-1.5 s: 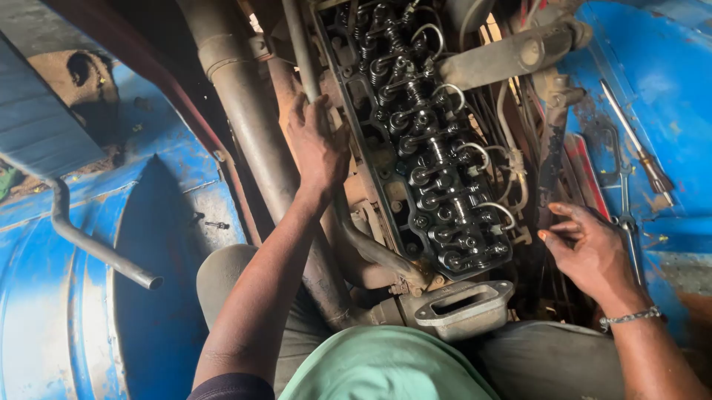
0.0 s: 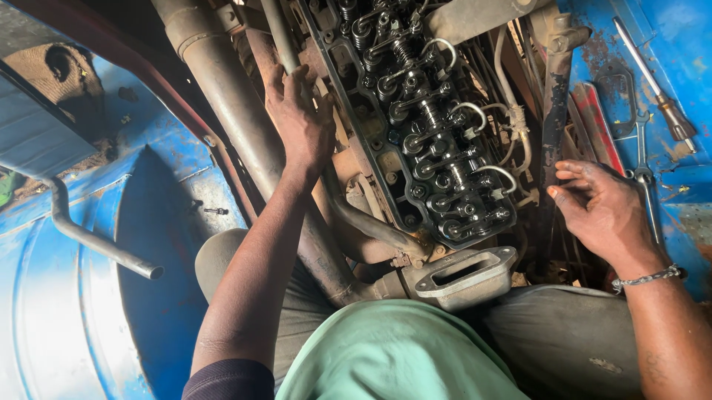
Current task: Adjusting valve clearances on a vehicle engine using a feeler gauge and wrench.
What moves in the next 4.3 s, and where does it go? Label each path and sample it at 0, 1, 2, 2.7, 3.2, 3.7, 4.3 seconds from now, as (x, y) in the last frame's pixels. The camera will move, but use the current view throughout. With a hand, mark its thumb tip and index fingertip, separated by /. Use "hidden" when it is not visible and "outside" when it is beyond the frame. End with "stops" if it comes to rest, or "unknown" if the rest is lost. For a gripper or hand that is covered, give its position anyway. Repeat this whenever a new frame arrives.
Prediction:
left hand: (327, 102)/(301, 66) (319, 100)/(295, 69) (320, 102)/(295, 73) (317, 101)/(294, 73) (234, 131)/(193, 116) outside (188, 169)/(211, 145)
right hand: (553, 193)/(560, 167) (457, 92)/(449, 71) (456, 94)/(439, 68) (459, 93)/(450, 81) (346, 370)/(298, 343) unknown

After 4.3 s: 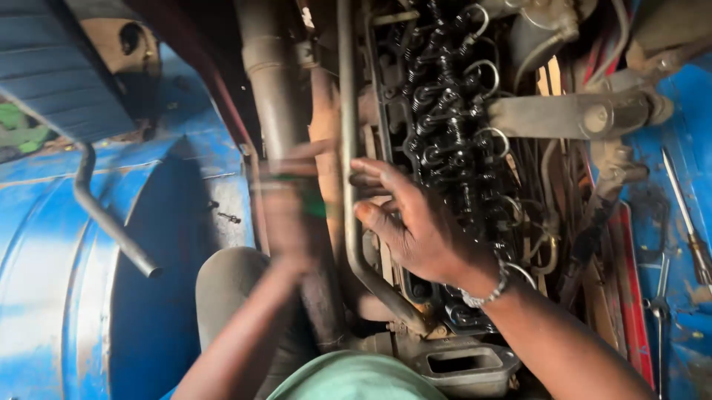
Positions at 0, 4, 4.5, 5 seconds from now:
green-handled screwdriver: (303, 189) hidden outside (430, 4)
metal feeler gauge: hidden outside outside (407, 2)
left hand: (270, 189)/(291, 167) outside (384, 1)/outside (387, 2)/(387, 3)

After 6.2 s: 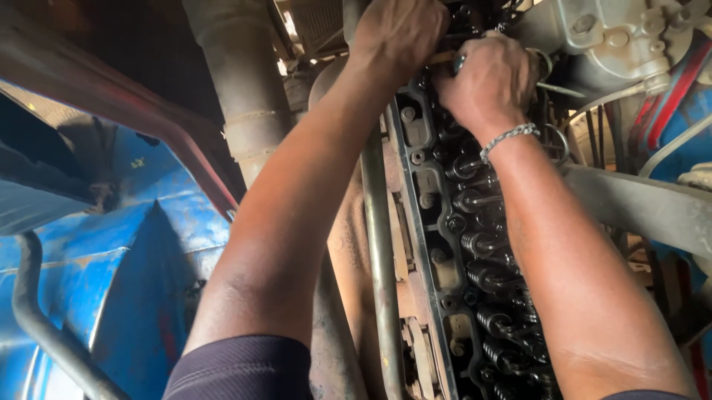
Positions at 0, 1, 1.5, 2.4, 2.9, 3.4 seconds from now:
green-handled screwdriver: (464, 63) outside outside outside outside hidden
metal feeler gauge: (442, 57) (451, 20) (448, 19) (441, 29) stops
left hand: (427, 15)/(426, 18) outside outside outside outside outside
right hand: (444, 69)/(464, 69) outside (585, 71)/(599, 75) unknown

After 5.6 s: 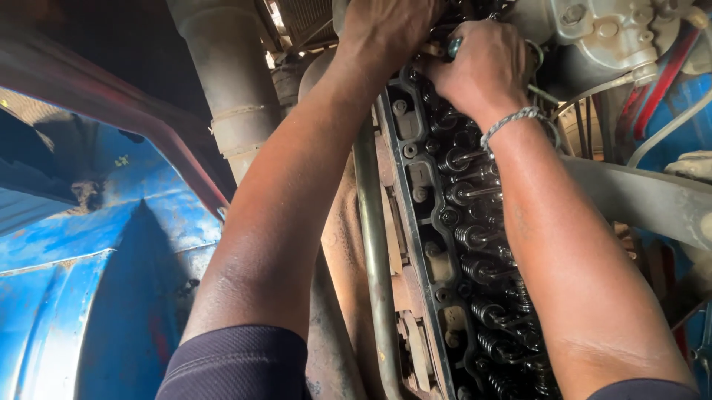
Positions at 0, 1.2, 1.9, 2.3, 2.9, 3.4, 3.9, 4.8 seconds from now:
green-handled screwdriver: (458, 49) (372, 117) (373, 119) (371, 120) (374, 117) stops
left hand: (424, 1)/(421, 3) (417, 5)/(412, 25) (417, 16)/(417, 32) (419, 9)/(414, 30) (419, 6)/(411, 26) (403, 23)/(407, 19) (410, 15)/(408, 16) (433, 4)/(423, 11)
right hand: (423, 61)/(452, 65) (406, 59)/(389, 65) (406, 58)/(388, 68) (406, 56)/(390, 63) (406, 54)/(392, 67) (402, 57)/(391, 67) (403, 54)/(393, 66) (412, 56)/(399, 61)

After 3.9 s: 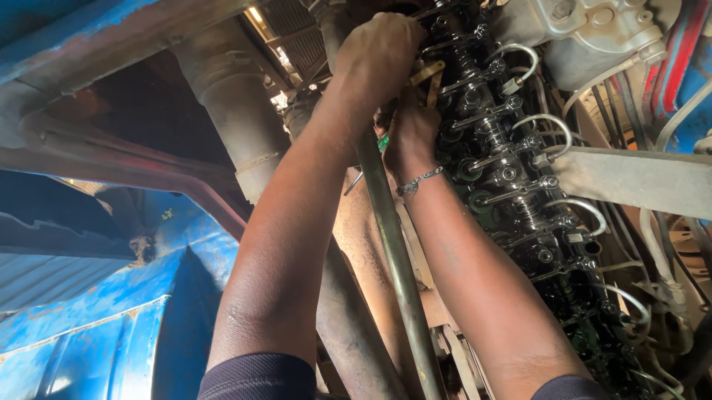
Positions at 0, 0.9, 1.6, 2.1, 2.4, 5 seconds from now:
green-handled screwdriver: (383, 143) (387, 142) (393, 165) (391, 161) (389, 149) hidden
left hand: (402, 43)/(401, 44) (422, 29)/(415, 36) (413, 25)/(406, 40) (413, 34)/(412, 43) (408, 42)/(412, 56) (525, 296)/(521, 271)
right hand: (401, 82)/(392, 95) (411, 81)/(400, 87) (421, 113)/(413, 103) (419, 111)/(412, 100) (411, 88)/(403, 91) unknown

